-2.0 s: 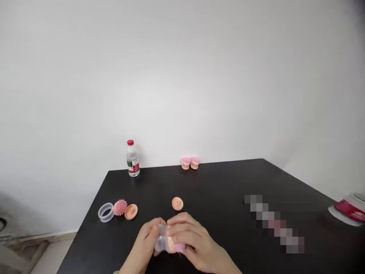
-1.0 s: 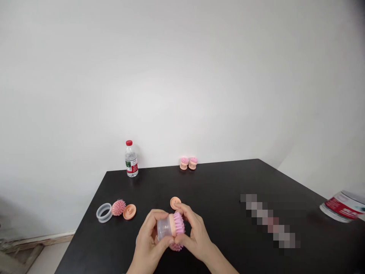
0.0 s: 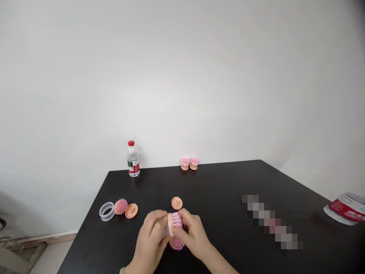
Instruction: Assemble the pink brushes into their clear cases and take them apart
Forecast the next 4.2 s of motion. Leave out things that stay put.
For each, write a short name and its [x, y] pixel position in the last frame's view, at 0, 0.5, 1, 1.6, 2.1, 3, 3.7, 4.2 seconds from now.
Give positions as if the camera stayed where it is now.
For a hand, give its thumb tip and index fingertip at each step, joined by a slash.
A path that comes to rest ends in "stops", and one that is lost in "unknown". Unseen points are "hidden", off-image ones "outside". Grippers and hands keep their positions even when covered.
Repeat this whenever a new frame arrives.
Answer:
pink bristle brush head: [175, 223] [156, 208] [153, 214] [156, 218] [156, 219] [158, 219] [165, 226] [159, 220]
clear plastic brush case: [165, 227] [150, 221] [164, 217] [166, 214] [168, 217] [169, 219] [176, 224] [168, 216]
round peach cap: [177, 203] [176, 202] [177, 207] [175, 210] [175, 218] [176, 221] [181, 222] [174, 216]
left hand: [166, 231]/[172, 220] [160, 218]/[153, 200] [159, 215]/[157, 207] [161, 219]/[160, 208] [164, 227]/[163, 210] [169, 232]/[166, 215] [176, 248]/[172, 222] [170, 231]/[165, 211]
right hand: [173, 228]/[178, 229] [179, 208]/[175, 196] [181, 210]/[171, 201] [177, 222]/[180, 215] [173, 232]/[170, 206] [170, 238]/[170, 208] [180, 227]/[183, 233] [173, 230]/[171, 203]

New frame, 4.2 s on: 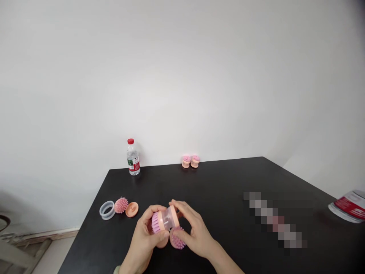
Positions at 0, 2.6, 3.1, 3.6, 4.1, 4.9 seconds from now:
pink bristle brush head: [157, 222] [174, 159] stops
clear plastic brush case: [167, 218] [174, 164] stops
round peach cap: [174, 216] [174, 166] stops
clear plastic brush case: [148, 237] [148, 237] [145, 240] [153, 220] [161, 221] [163, 235]
round peach cap: [163, 241] [163, 241] [161, 239] [171, 217] [171, 220] [171, 233]
left hand: [171, 231]/[165, 210] [153, 212]/[149, 198] [147, 261]/[153, 227] [155, 228]/[157, 216] [167, 224]/[167, 214] [165, 217]/[164, 235]
right hand: [173, 230]/[171, 202] [175, 167]/[177, 164] [161, 250]/[158, 225] [165, 227]/[165, 205] [168, 247]/[168, 209] [169, 241]/[165, 228]

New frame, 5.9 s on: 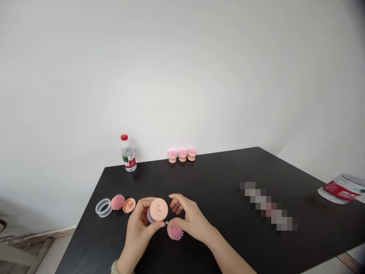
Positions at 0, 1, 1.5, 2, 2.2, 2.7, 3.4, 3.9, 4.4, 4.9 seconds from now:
pink bristle brush head: [175, 231] [171, 212] [171, 214] [170, 218] [170, 219] [174, 215] [170, 210] [171, 211] [177, 197] [169, 178]
clear plastic brush case: [152, 216] [161, 213] [160, 215] [159, 220] [159, 220] [162, 219] [159, 211] [161, 213] [168, 198] [166, 183]
round peach cap: [159, 209] [153, 212] [154, 214] [153, 216] [152, 217] [156, 218] [153, 212] [155, 214] [164, 198] [165, 185]
left hand: [165, 220]/[157, 205] [158, 209]/[157, 203] [161, 212]/[159, 207] [160, 208]/[158, 218] [161, 207]/[159, 220] [165, 212]/[161, 219] [164, 213]/[160, 204] [167, 217]/[158, 204] [157, 207]/[147, 195] [152, 204]/[144, 195]
right hand: [167, 225]/[167, 203] [168, 226]/[167, 206] [167, 227]/[166, 208] [168, 224]/[164, 213] [172, 218]/[163, 219] [165, 224]/[175, 219] [167, 223]/[169, 193] [167, 221]/[166, 204] [175, 204]/[174, 189] [168, 182]/[166, 172]

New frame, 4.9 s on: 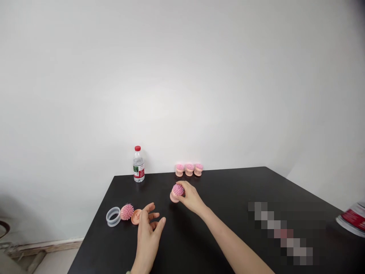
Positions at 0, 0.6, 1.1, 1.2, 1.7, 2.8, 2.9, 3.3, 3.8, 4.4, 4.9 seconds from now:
pink bristle brush head: [178, 191] [167, 170] stops
clear plastic brush case: [175, 196] [167, 175] stops
round peach cap: [173, 198] [166, 177] stops
clear plastic brush case: [113, 217] [113, 217] [113, 217] [113, 217] [113, 217] [159, 224] [164, 225] [167, 225] [166, 224] [167, 224] [167, 227]
round peach cap: [136, 217] [136, 217] [136, 217] [136, 217] [155, 215] [177, 220] [177, 222] [180, 219] [174, 224] stops
left hand: [163, 215]/[155, 206] [167, 223]/[161, 210] [173, 231]/[171, 217] [176, 235]/[176, 223] [146, 218]/[151, 203] [158, 234]/[164, 211] [164, 236]/[166, 213] [170, 237]/[171, 216] [174, 233]/[169, 219] [174, 227]/[172, 218] [172, 222]/[172, 221]
right hand: [176, 195]/[175, 185] [165, 172]/[167, 168] [157, 197]/[153, 186] [139, 225]/[138, 202] [150, 223]/[150, 216] [178, 233]/[172, 213] [177, 235]/[171, 215] [175, 233]/[175, 209] [169, 243]/[171, 220] [173, 233]/[169, 211] [174, 235]/[167, 214]

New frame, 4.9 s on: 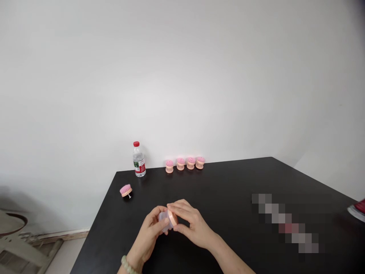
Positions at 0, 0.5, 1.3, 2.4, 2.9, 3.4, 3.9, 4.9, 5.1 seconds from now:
pink bristle brush head: [125, 190] [125, 190] [125, 190] [125, 190] [125, 196] [184, 194] [181, 211] [178, 219] [179, 223]
clear plastic brush case: [165, 221] [166, 222] [169, 220] [151, 229] [154, 231] [172, 223] [172, 222] [167, 226] [170, 232]
round peach cap: [172, 218] [173, 219] [177, 218] [159, 240] [161, 245] [168, 231] [166, 225] [162, 224] [165, 237]
left hand: [170, 216]/[171, 215] [171, 216]/[172, 218] [176, 226]/[171, 213] [146, 242]/[157, 207] [149, 254]/[162, 219] [179, 231]/[175, 218] [180, 231]/[175, 215] [173, 223]/[176, 219] [170, 222]/[177, 220]
right hand: [172, 228]/[166, 208] [169, 225]/[169, 214] [173, 211]/[175, 222] [143, 204]/[145, 192] [126, 202]/[127, 192] [185, 197]/[185, 192] [180, 221]/[183, 206] [179, 233]/[178, 205] [181, 237]/[178, 207]

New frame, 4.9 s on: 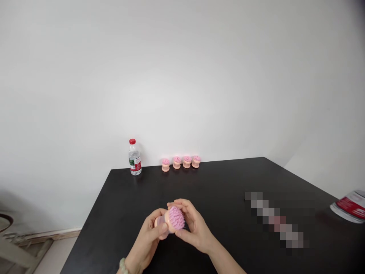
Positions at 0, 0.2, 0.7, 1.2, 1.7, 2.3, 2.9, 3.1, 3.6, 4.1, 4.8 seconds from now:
pink bristle brush head: [175, 219] [176, 223] [177, 223] [179, 224] [178, 220] [178, 220] [178, 223] [179, 222] [178, 217] [181, 212] [182, 217]
clear plastic brush case: [163, 225] [166, 232] [164, 226] [167, 226] [167, 228] [165, 223] [166, 225] [167, 225] [170, 223] [172, 215] [173, 217]
round peach cap: [158, 224] [160, 237] [159, 225] [161, 227] [161, 228] [159, 224] [160, 226] [162, 227] [163, 226] [165, 216] [167, 218]
left hand: [169, 223]/[172, 219] [166, 221]/[173, 220] [171, 227]/[173, 222] [176, 235]/[172, 225] [178, 240]/[173, 225] [174, 228]/[171, 219] [176, 228]/[173, 226] [178, 230]/[173, 226] [171, 227]/[166, 204] [172, 222]/[170, 205] [173, 225]/[169, 212]
right hand: [175, 232]/[174, 204] [177, 236]/[174, 206] [175, 237]/[172, 211] [174, 257]/[174, 208] [175, 228]/[176, 202] [176, 230]/[173, 211] [175, 235]/[172, 215] [176, 232]/[173, 213] [174, 219]/[176, 213] [176, 219]/[178, 206] [178, 212]/[178, 207]

